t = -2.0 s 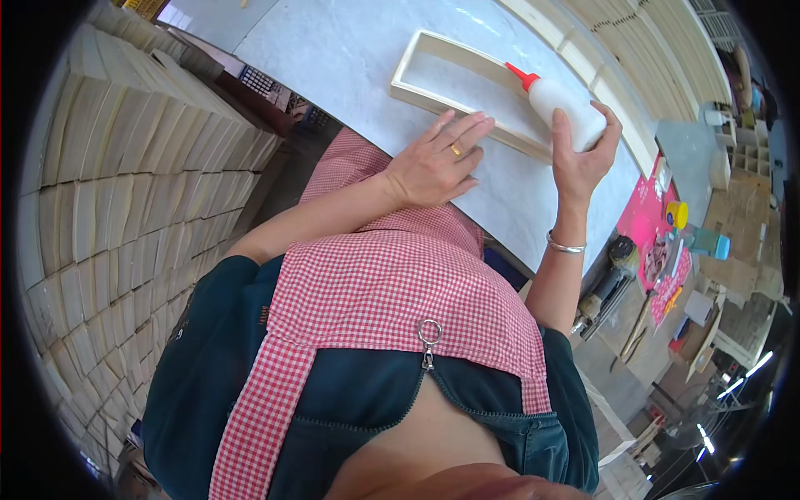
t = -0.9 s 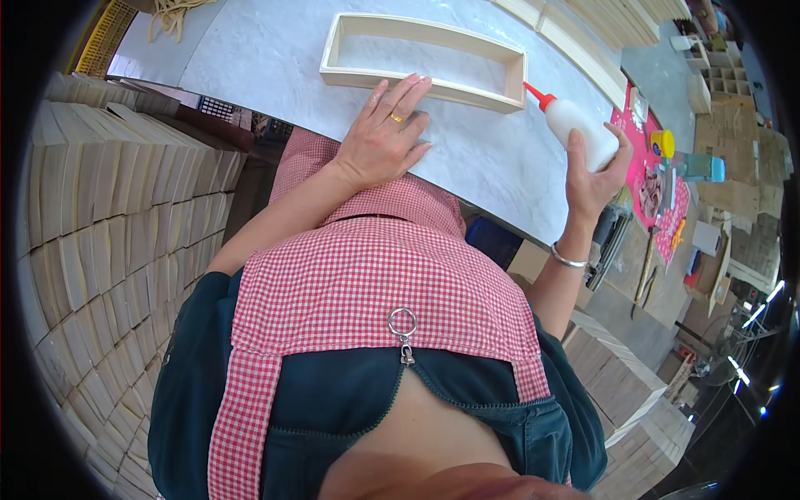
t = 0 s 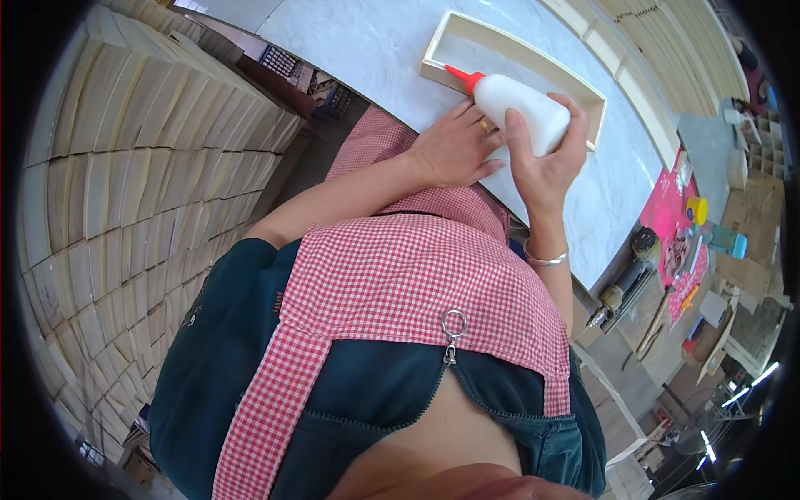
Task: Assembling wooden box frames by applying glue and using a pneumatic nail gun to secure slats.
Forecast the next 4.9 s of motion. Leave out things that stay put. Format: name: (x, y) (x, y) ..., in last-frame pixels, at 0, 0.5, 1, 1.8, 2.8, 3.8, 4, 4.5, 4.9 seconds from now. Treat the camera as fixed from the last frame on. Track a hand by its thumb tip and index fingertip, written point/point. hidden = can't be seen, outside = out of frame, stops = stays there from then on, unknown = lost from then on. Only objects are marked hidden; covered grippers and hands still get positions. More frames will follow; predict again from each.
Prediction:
white glue bottle with red nozzle: (519, 111) (600, 179) (632, 208) (677, 208) stops
left hand: (497, 163)/(501, 134) (498, 161)/(502, 132) (489, 155)/(498, 128) (470, 147)/(485, 120) (490, 162)/(507, 134) (409, 57)/(404, 37) (421, 73)/(417, 54) (424, 72)/(418, 59) (419, 70)/(414, 59)
right hand: (507, 117)/(551, 95) (595, 182)/(629, 177) (633, 211)/(658, 217) (692, 219)/(694, 229) (671, 419)/(685, 421) (573, 129)/(588, 70) (566, 125)/(577, 70) (561, 121)/(566, 75) (569, 108)/(588, 78)

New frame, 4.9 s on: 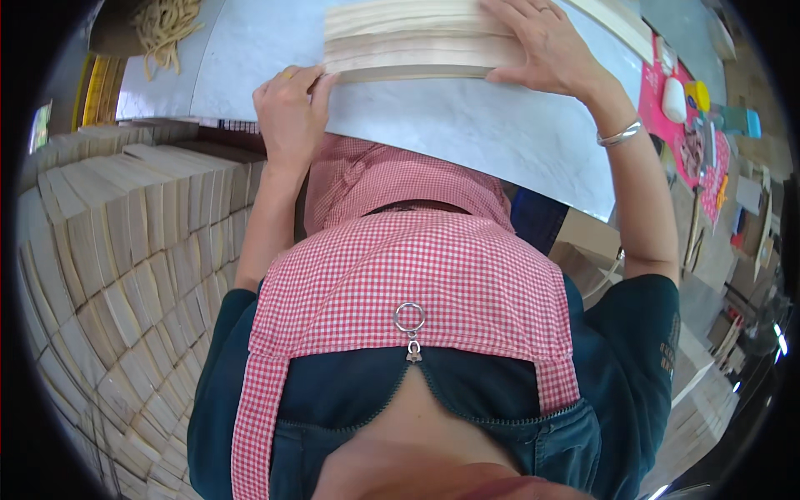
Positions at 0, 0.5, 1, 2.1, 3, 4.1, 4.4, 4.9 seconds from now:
rectangular wooden box frame: (412, 72) (439, 69) (438, 72) (449, 63) (446, 66) (431, 70) (424, 72) (425, 72)
thin wooden base panel: (419, 34) (444, 34) (445, 34) (438, 30) (433, 32) (428, 37) stops
gold pneumatic nail gun: (659, 197) (659, 197) (659, 197) (659, 197) (653, 169) (610, 103) (606, 80) (605, 69)
left hand: (334, 80)/(325, 72) (325, 79)/(318, 69) (321, 82)/(315, 74) (490, 75)/(484, 45) (519, 74)/(508, 38) (522, 75)/(510, 47) stops
right hand: (497, 45)/(505, 3) (553, 82)/(554, 76) (548, 81)/(546, 80) (528, 28)/(528, 28) (640, 179)/(661, 182) (602, 127)/(613, 133) (603, 104)/(612, 115) (600, 91)/(609, 112)

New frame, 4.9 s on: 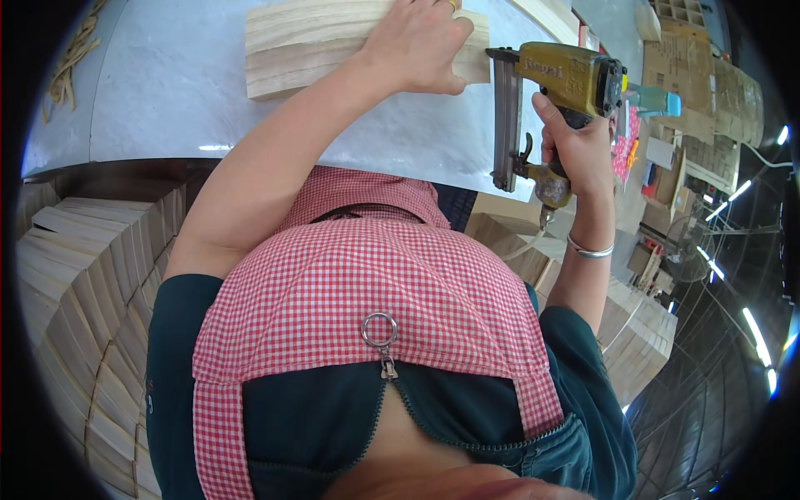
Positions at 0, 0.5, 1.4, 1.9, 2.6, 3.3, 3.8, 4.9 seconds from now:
rectangular wooden box frame: (350, 77) (353, 84) (385, 85) (427, 77) (396, 81) (337, 64) (337, 61) (333, 48)
thin wooden base panel: (356, 40) (358, 43) (374, 44) (424, 41) (413, 39) (410, 32) (386, 18) (404, 36)
gold pneumatic nail gun: (559, 97) (563, 53) (582, 106) (547, 113) (531, 109) (462, 118) (431, 74) outside
left hand: (456, 75)/(443, 45) (444, 63)/(443, 34) (286, 92)/(293, 37) (364, 78)/(357, 43) (345, 94)/(336, 50) (351, 95)/(340, 43) (356, 93)/(346, 20) (354, 67)/(316, 23)
right hand: (538, 101)/(542, 117) (543, 59)/(556, 83) (558, 110)/(567, 130) (525, 125)/(536, 135) (503, 127)/(517, 134) (437, 152)/(457, 137) (418, 105)/(437, 86) (426, 16)/(465, 40)

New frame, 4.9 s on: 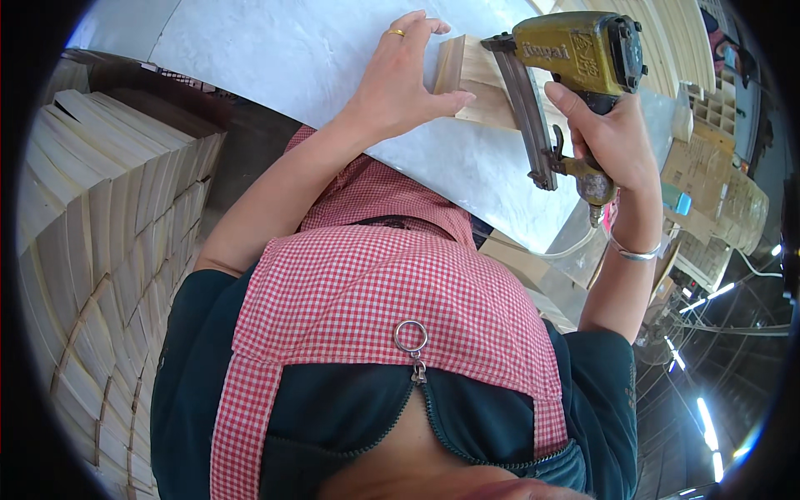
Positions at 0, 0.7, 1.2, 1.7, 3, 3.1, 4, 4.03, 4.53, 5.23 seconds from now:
thin wooden base panel: (512, 87) (531, 98) (535, 99) (538, 100) hidden hidden hidden hidden hidden hidden
gold pneumatic nail gun: (575, 75) (641, 130) (638, 119) (649, 151) hidden hidden hidden hidden hidden hidden
folding wooden slat frame: hidden hidden hidden hidden (640, 361) (640, 361) (640, 361) (640, 361) (640, 361) (591, 37)
left hand: (457, 93)/(442, 39) (513, 113)/(529, 81) (507, 114)/(521, 85) (508, 113)/(524, 84) (290, 160)/(314, 132) (206, 441)/outside outside outside unknown
right hand: (550, 87)/(565, 117) (611, 128)/(614, 152) (603, 119)/(608, 138) (615, 145)/(615, 161) (487, 129)/(504, 110) (485, 123)/(503, 106) (482, 92)/(493, 80) (483, 93)/(494, 81) (475, 125)/(494, 106) (579, 99)/(584, 83)

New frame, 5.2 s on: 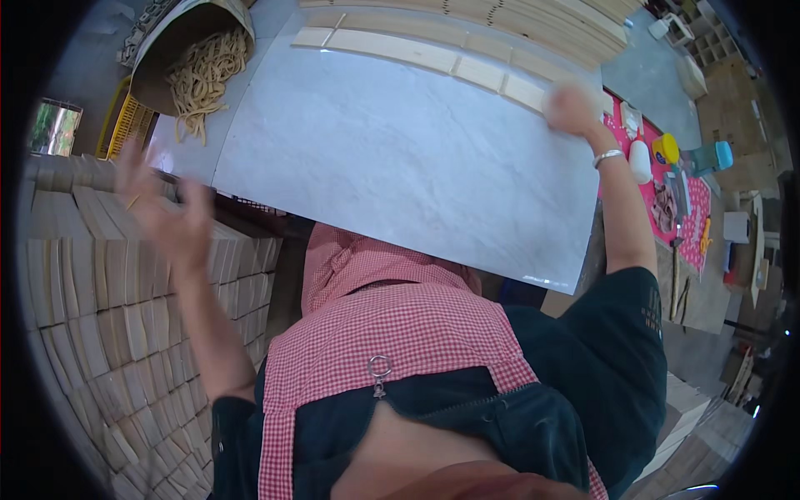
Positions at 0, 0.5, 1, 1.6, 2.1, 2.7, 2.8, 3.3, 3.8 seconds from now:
folding wooden slat frame: (431, 57) (382, 65) (343, 118) (310, 184) (313, 172) (324, 156) (331, 151) (368, 135) (374, 137)
left hand: (181, 180)/(165, 136) (295, 56)/(312, 31) (312, 113)/(329, 97) (318, 127)/(326, 106) (323, 135)/(323, 102) (316, 151)/(311, 106) (310, 175)/(304, 118) (316, 187)/(310, 122) (325, 184)/(318, 117)
right hand: (560, 117)/(558, 99) (582, 137)/(581, 130) (488, 144)/(479, 124) (385, 164)/(404, 153) (391, 160)/(408, 151) (402, 158)/(412, 125) (439, 146)/(459, 99) (473, 159)/(477, 97) (492, 169)/(492, 104)

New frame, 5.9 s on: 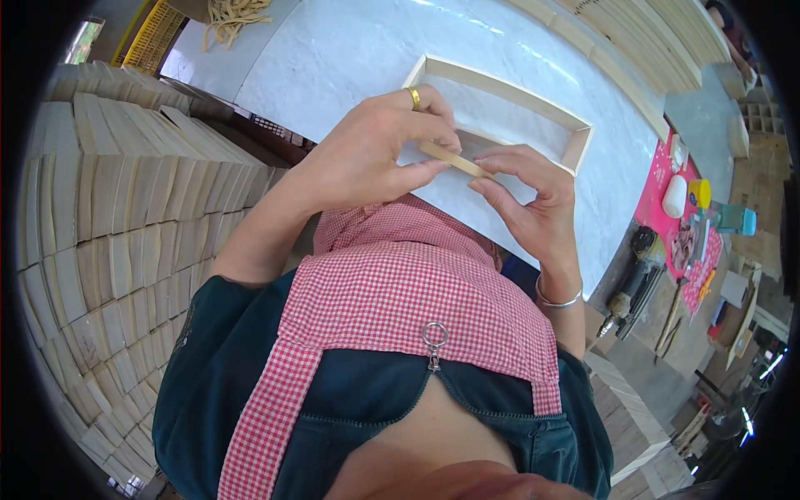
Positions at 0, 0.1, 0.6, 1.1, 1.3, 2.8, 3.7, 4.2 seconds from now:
tan rubber band: (455, 161) (463, 166) (450, 173) (464, 186) (493, 190) (476, 138) (481, 140) (533, 167)
left hand: (434, 162)/(452, 156) (441, 162)/(456, 155) (427, 176)/(434, 171) (406, 179)/(420, 169) (414, 211)/(417, 190) (398, 107)/(392, 105) (397, 86)/(408, 77) (419, 78)/(409, 84)
right hand: (473, 185)/(476, 168) (473, 185)/(477, 168) (474, 203)/(484, 197) (504, 203)/(511, 202) (522, 205)/(544, 207) (566, 185)/(576, 200) (573, 172)/(576, 162) (430, 121)/(465, 109)

